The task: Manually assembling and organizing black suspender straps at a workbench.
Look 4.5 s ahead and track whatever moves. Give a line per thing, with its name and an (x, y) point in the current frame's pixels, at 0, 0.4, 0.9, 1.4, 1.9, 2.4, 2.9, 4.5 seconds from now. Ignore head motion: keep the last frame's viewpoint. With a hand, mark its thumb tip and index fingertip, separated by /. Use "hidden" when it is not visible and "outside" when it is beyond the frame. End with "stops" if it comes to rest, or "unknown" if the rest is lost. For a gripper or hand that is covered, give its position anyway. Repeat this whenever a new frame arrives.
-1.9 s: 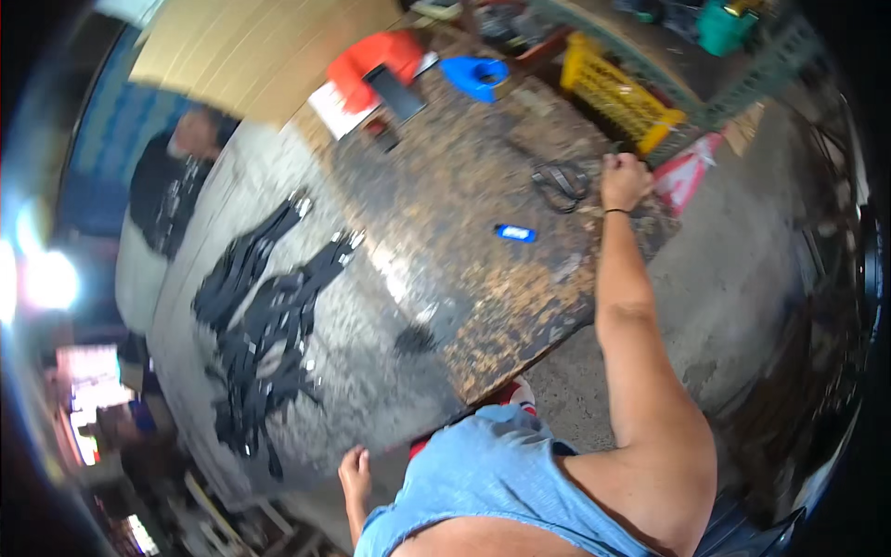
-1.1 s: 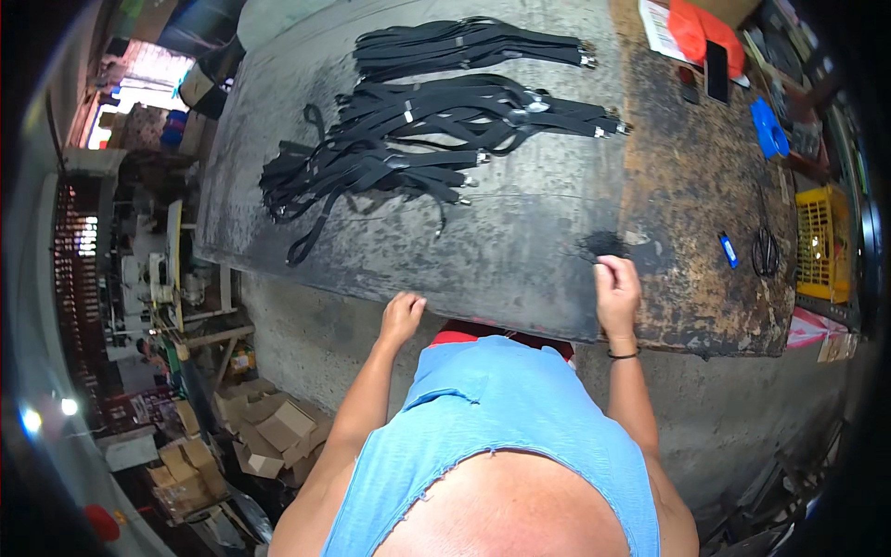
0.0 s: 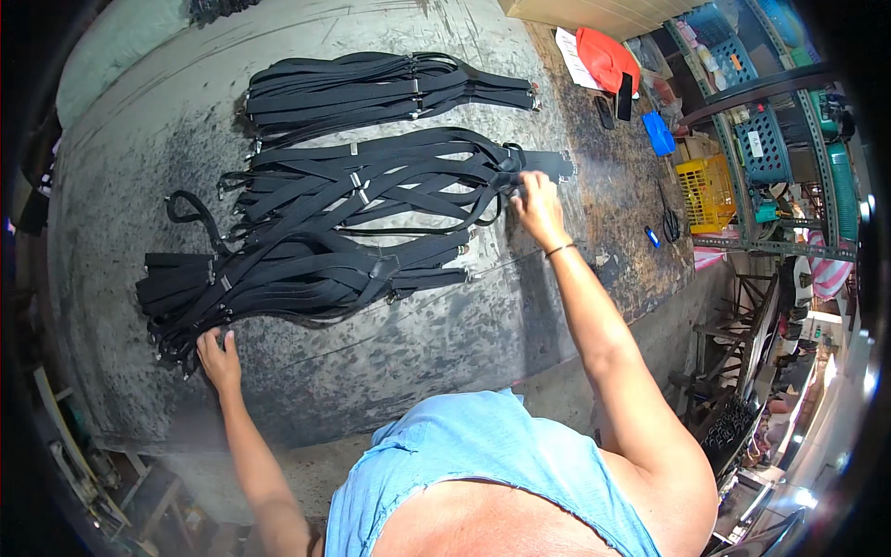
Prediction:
black Y-shaped suspenders with metal clips: (418, 174) (430, 159) (503, 324) (479, 327) (517, 323) (390, 332) (374, 316) (408, 331)
left hand: (229, 333)/(217, 334) (261, 347)/(258, 346) (526, 369)/(498, 354) (510, 448)/(551, 379) (453, 457)/(465, 418) (289, 387)/(279, 372) (295, 368)/(284, 358) (342, 418)/(332, 401)
right hand: (515, 198)/(522, 175) (517, 186)/(517, 167) (537, 362)/(538, 352) (585, 427)/(602, 416) (760, 311)/(758, 304) (497, 329)/(516, 319) (491, 348)/(517, 323) (503, 351)/(502, 352)

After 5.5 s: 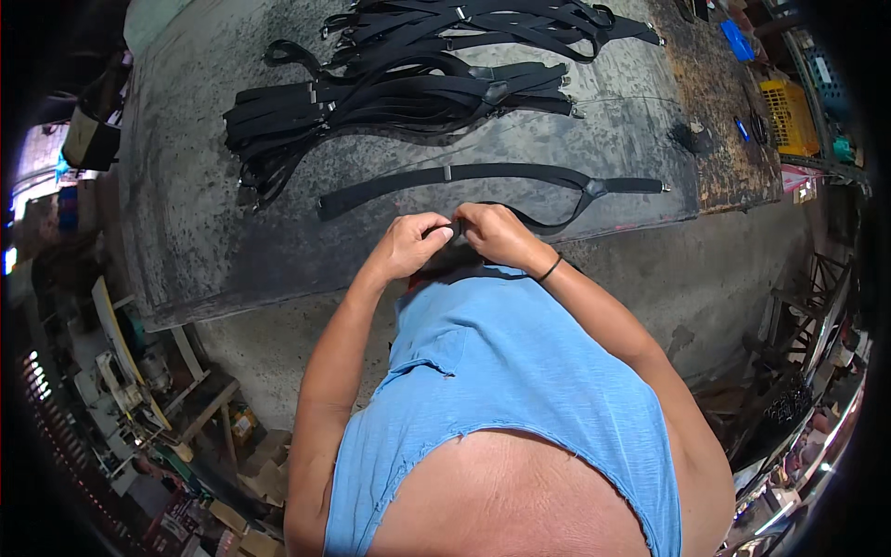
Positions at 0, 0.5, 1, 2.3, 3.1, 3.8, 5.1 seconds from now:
left hand: (447, 232)/(445, 230) (450, 228)/(453, 224) (457, 241)/(453, 212) (390, 261)/(376, 243) (522, 219)/(519, 204) stops
right hand: (468, 227)/(459, 216) (470, 226)/(463, 222) (474, 221)/(466, 210) (534, 215)/(532, 195) (549, 215)/(551, 193) (536, 218)/(530, 199) (532, 210)/(540, 198)

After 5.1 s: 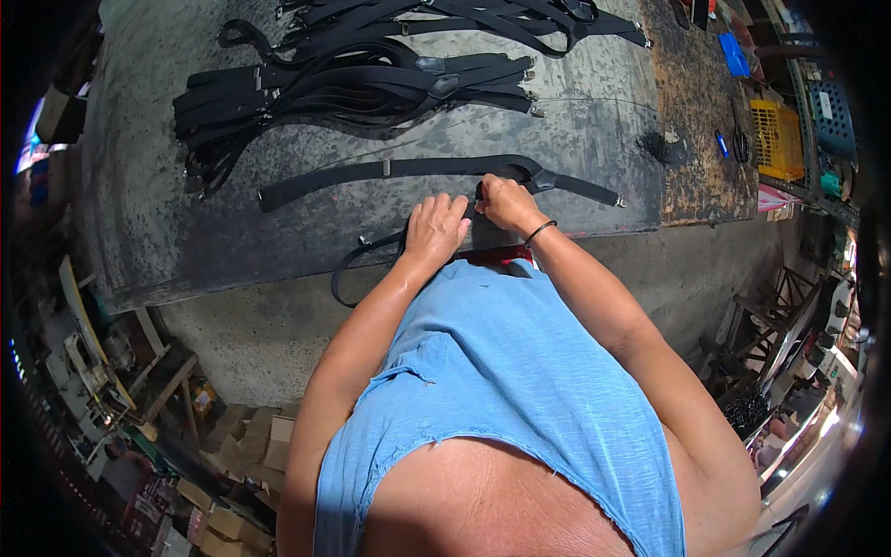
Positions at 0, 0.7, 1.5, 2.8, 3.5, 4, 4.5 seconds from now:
black Y-shaped suspenders with metal clips: (445, 166) (445, 167) (410, 158) (416, 157) (411, 162) (436, 157) (421, 155)
left hand: (466, 222)/(462, 205) (394, 264)/(398, 234) (400, 274)/(406, 267) (342, 250)/(383, 264) (293, 291)/(313, 260) (310, 272)/(320, 259) (317, 270)/(309, 274)
right hand: (479, 206)/(489, 194) (477, 204)/(492, 202) (464, 165)/(485, 138) (480, 155)/(505, 138) (485, 156)/(510, 140) (516, 159)/(534, 150) (477, 161)/(512, 143)

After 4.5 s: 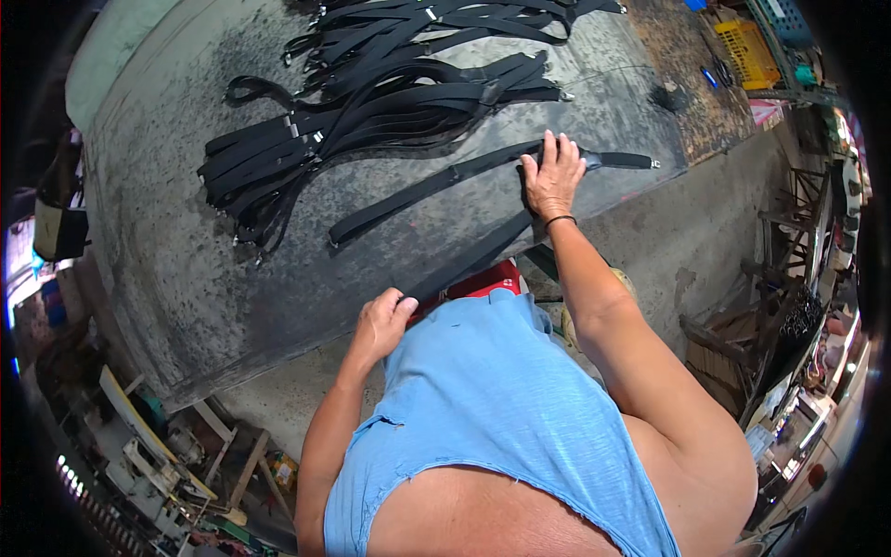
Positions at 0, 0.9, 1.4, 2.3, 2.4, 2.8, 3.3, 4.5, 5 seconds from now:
black Y-shaped suspenders with metal clips: (487, 162) (478, 166) (522, 150) stops
left hand: (412, 300)/(401, 308) (404, 267)/(393, 278) (419, 234)/(410, 224) (520, 214)/(528, 197) (514, 209)/(523, 192) (510, 205)/(521, 186) (511, 209)/(522, 191) (518, 214)/(528, 195) (519, 215)/(530, 196)
right hand: (523, 157)/(549, 132) (527, 158)/(560, 128) (553, 267)/(561, 252) (572, 388)/(568, 394) (610, 410)/(605, 410) unknown

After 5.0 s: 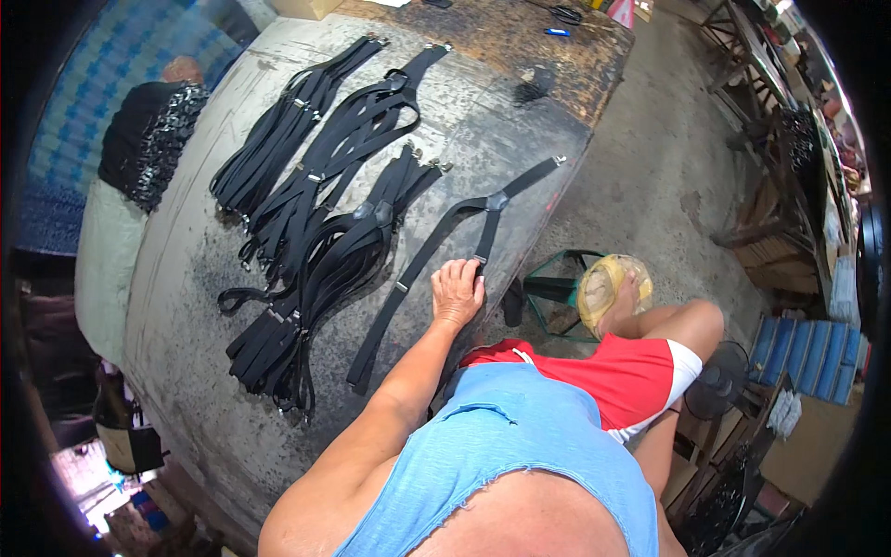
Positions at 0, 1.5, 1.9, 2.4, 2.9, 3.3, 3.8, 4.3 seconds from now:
black Y-shaped suspenders with metal clips: (429, 246) (430, 243) (428, 253) (424, 245) (426, 241) (431, 252) (416, 259) (424, 247)
left hand: (479, 281)/(475, 261) (473, 283)/(465, 271) (411, 303)/(392, 293) (408, 279)/(404, 281) (415, 275)/(410, 274) (416, 291)/(402, 275) (393, 296)/(379, 282) (393, 296)/(378, 277)
right hand: (665, 322)/(638, 315) (534, 185)/(524, 163) (531, 157)/(529, 151) (421, 275)/(412, 268) (423, 274)/(422, 269) (426, 284)/(407, 269) (433, 260)/(421, 251) (453, 238)/(440, 227)

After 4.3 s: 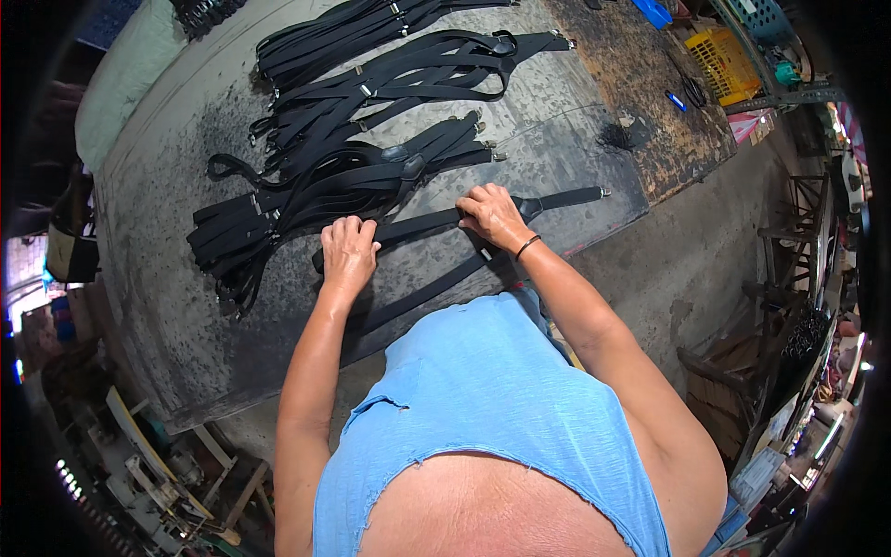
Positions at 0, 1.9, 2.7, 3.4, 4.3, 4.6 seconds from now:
black Y-shaped suspenders with metal clips: (434, 219) (456, 216) (460, 215) stops
left hand: (378, 247)/(375, 222) (456, 226)/(453, 207) (457, 226)/(455, 205) (458, 225)/(454, 206) (468, 207)/(460, 209) (469, 216)/(458, 210)
right hand: (464, 223)/(459, 206) (471, 222)/(466, 204) (478, 216)/(471, 189) (475, 219)/(470, 202) (476, 212)/(480, 208) (474, 210)/(479, 205)

